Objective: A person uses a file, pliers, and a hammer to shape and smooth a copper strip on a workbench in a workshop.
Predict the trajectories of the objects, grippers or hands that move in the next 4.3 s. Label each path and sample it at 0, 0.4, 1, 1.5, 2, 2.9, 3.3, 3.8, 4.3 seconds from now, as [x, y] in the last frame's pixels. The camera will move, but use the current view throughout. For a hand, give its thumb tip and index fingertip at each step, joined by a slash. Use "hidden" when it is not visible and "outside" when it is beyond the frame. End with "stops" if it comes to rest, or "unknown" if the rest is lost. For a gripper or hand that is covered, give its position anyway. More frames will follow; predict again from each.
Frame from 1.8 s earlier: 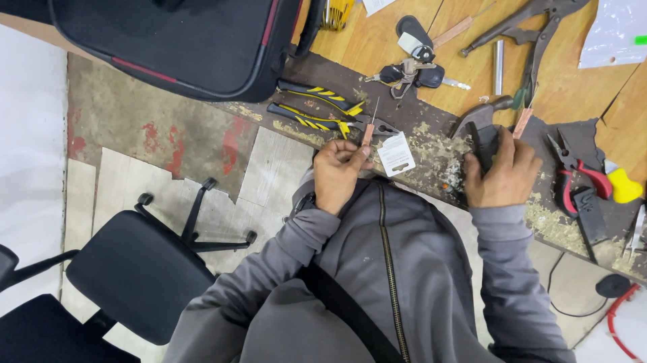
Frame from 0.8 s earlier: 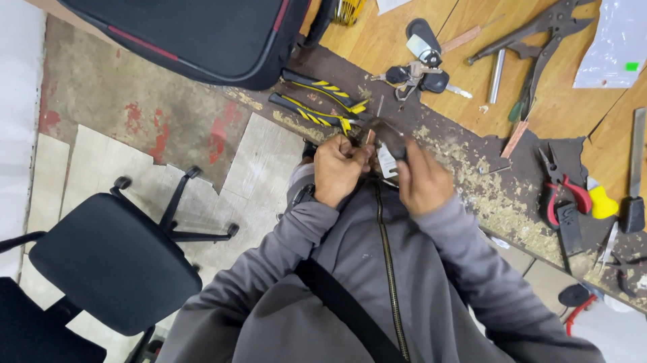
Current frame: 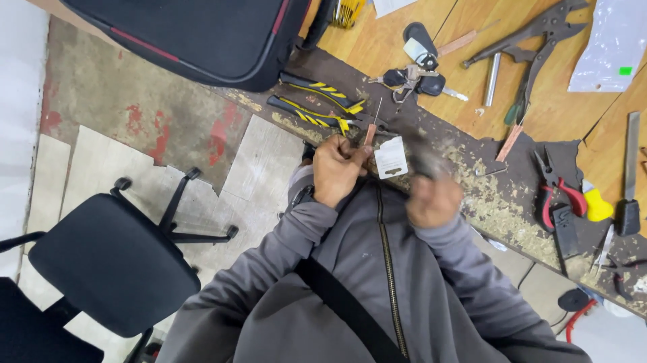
claw hammer with black grip: [423, 159] [413, 145] [442, 136] [452, 133] [452, 133] [452, 133] [452, 133] [436, 141] [413, 135]
copper strip with thin wire tip: [370, 134] [370, 136] [387, 140] [443, 154] [492, 162] [487, 146] [496, 148] [381, 132] [368, 130]
left hand: [365, 148]/[351, 155] [369, 149]/[352, 154] [380, 156]/[382, 143] [434, 172]/[434, 155] [484, 177]/[494, 157] [482, 163]/[489, 145] [485, 161]/[496, 148] [376, 134]/[385, 135] [368, 134]/[366, 141]
right hand: [416, 179]/[419, 164] [423, 167]/[425, 149] [443, 158]/[457, 134] [472, 161]/[470, 140] [514, 144]/[504, 139] [507, 128]/[494, 126] [518, 145]/[512, 134] [433, 163]/[455, 133] [421, 157]/[427, 137]

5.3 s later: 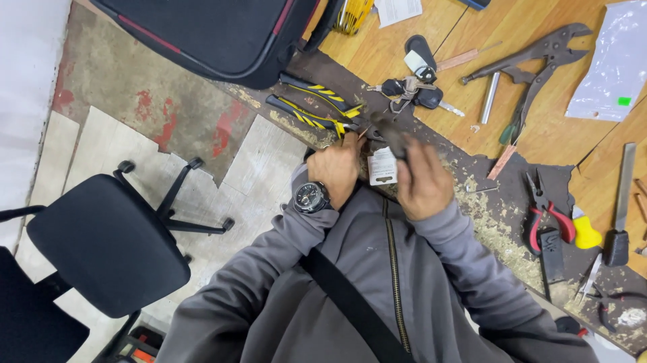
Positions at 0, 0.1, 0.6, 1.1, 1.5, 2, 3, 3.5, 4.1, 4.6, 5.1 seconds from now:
claw hammer with black grip: [392, 139] [391, 140] [444, 130] [456, 152] [419, 145] [391, 138] [470, 131] [430, 142] [390, 138] [386, 138] [478, 136]
copper strip with thin wire tip: [361, 135] [362, 135] [369, 138] [416, 140] [360, 133] [360, 137] [395, 147] [364, 131] [357, 134] [358, 134] [384, 157]
left hand: [363, 140]/[350, 149] [364, 140]/[351, 149] [369, 148]/[369, 141] [421, 147]/[425, 132] [364, 140]/[358, 134] [360, 144]/[352, 146] [400, 160]/[396, 153] [358, 138]/[365, 142] [357, 144]/[349, 145] [356, 145]/[351, 142] [375, 159]/[385, 142]
right hand: [399, 161]/[402, 137] [400, 161]/[402, 138] [444, 156]/[456, 131] [453, 168]/[468, 148] [422, 169]/[429, 148] [400, 161]/[403, 138] [472, 153]/[480, 127] [429, 159]/[438, 140] [396, 161]/[401, 138] [389, 160]/[394, 140] [455, 156]/[472, 129]

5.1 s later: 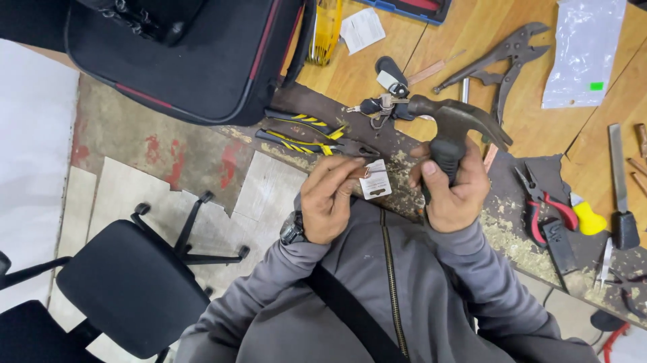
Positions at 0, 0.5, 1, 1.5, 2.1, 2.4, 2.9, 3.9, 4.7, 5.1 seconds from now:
claw hammer with black grip: [449, 139] [429, 137] [412, 115] [394, 143] [388, 160] [392, 158] [381, 154] [407, 160] [372, 151] [379, 158]
copper strip with thin wire tip: [361, 171] [369, 167] [371, 161] [349, 153] [349, 152] [349, 154] [350, 152] [349, 163] [349, 153] [349, 153]
left hand: [353, 175]/[360, 158] [373, 174]/[368, 161] [377, 174]/[368, 160] [347, 167]/[349, 162] [347, 164]/[350, 165] [349, 167]/[351, 167] [350, 166]/[350, 164] [347, 167]/[349, 161] stops
right hand: [431, 160]/[443, 133] [405, 161]/[422, 129] [393, 142]/[410, 113] [392, 159]/[394, 146] [383, 180]/[386, 156] [392, 181]/[397, 166] [384, 175]/[390, 152] [411, 178]/[410, 162] [379, 172]/[382, 150] [386, 185]/[387, 156]

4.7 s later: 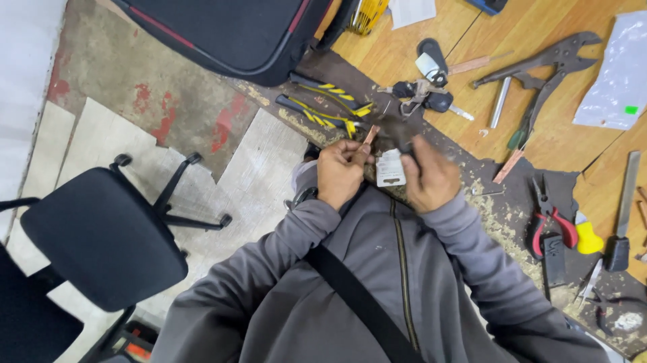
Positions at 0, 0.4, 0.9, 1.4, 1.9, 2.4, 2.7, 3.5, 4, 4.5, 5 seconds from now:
claw hammer with black grip: [400, 136] [411, 144] [428, 134] [397, 132] [421, 138] [457, 148] [416, 139] [448, 143] [453, 146] [422, 138] [400, 140]
left hand: [365, 146]/[367, 148] [363, 146]/[365, 147] [357, 148]/[366, 150] [355, 141]/[363, 146] [357, 141]/[364, 144] [375, 152]/[376, 142] [360, 145]/[359, 144] [367, 151]/[366, 143] [378, 153]/[376, 145] [370, 147]/[368, 147] [369, 144]/[368, 148]
right hand: [404, 160]/[411, 137] [414, 173]/[419, 144] [434, 158]/[428, 147] [404, 154]/[407, 127] [419, 162]/[421, 143] [451, 170]/[452, 153] [417, 168]/[429, 148] [443, 166]/[450, 142] [452, 172]/[466, 143] [429, 157]/[434, 134] [406, 167]/[410, 142]

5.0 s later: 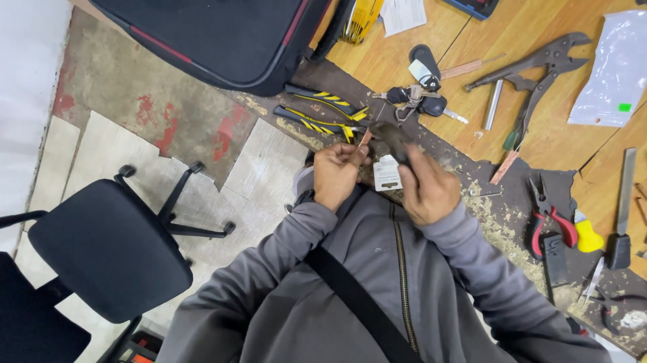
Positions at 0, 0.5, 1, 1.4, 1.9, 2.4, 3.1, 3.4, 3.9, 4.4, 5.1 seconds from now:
claw hammer with black grip: [395, 142] [411, 136] [404, 137] [408, 138] [401, 138] [401, 139] [405, 134] [410, 136] [378, 119] [360, 154] [382, 188]
copper strip with thin wire tip: [365, 138] [368, 137] [369, 131] [367, 133] [369, 130] [369, 130] [371, 126] [370, 127] [327, 138] [320, 168] [354, 160]
yellow and black pliers: [341, 118] [341, 118] [341, 118] [341, 118] [341, 118] [341, 118] [341, 118] [341, 118] [339, 116] [318, 129] [327, 140]
left hand: [366, 147]/[366, 151] [368, 150]/[367, 152] [365, 145]/[364, 148] [364, 150]/[367, 150] [364, 146]/[366, 144] [363, 145]/[364, 144] [364, 145]/[366, 146] [366, 146]/[368, 147] [320, 156]/[322, 154] [312, 186]/[313, 183] [343, 176]/[342, 179]
right hand: [401, 168]/[405, 144] [413, 163]/[421, 137] [413, 166]/[415, 142] [411, 166]/[416, 144] [407, 160]/[412, 139] [402, 161]/[413, 142] [413, 159]/[417, 137] [417, 158]/[421, 134] [375, 138]/[391, 121] [341, 167]/[365, 162] [377, 211]/[389, 195]

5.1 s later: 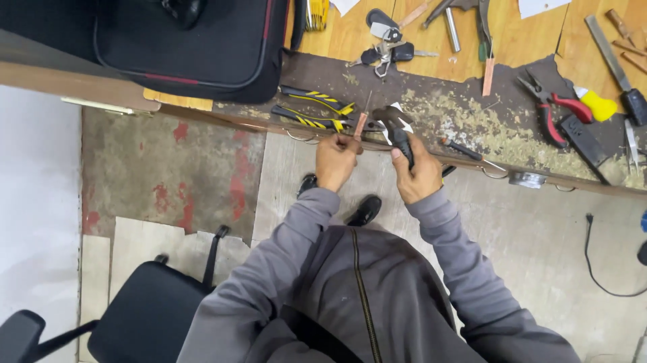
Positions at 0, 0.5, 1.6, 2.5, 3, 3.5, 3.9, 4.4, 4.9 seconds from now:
claw hammer with black grip: [395, 130] [384, 130] [387, 135] [383, 131] [404, 130] [408, 123] [379, 120] [406, 109] [402, 102]
copper strip with thin wire tip: [361, 124] [361, 124] [360, 126] [361, 125] [361, 122] [362, 125] [360, 130] [361, 125] [383, 117]
left hand: [357, 141]/[358, 147] [358, 141]/[361, 151] [356, 142]/[358, 147] [357, 141]/[358, 148] [358, 138]/[359, 145] [355, 141]/[356, 147] [356, 140]/[356, 148] [354, 143]/[357, 147] [379, 142]/[390, 142]
right hand: [400, 151]/[405, 134] [397, 150]/[395, 128] [392, 154]/[396, 132] [386, 151]/[393, 130] [398, 150]/[409, 124] [407, 150]/[417, 120] [386, 142]/[389, 118] [410, 133]/[415, 104] [383, 130]/[395, 116]

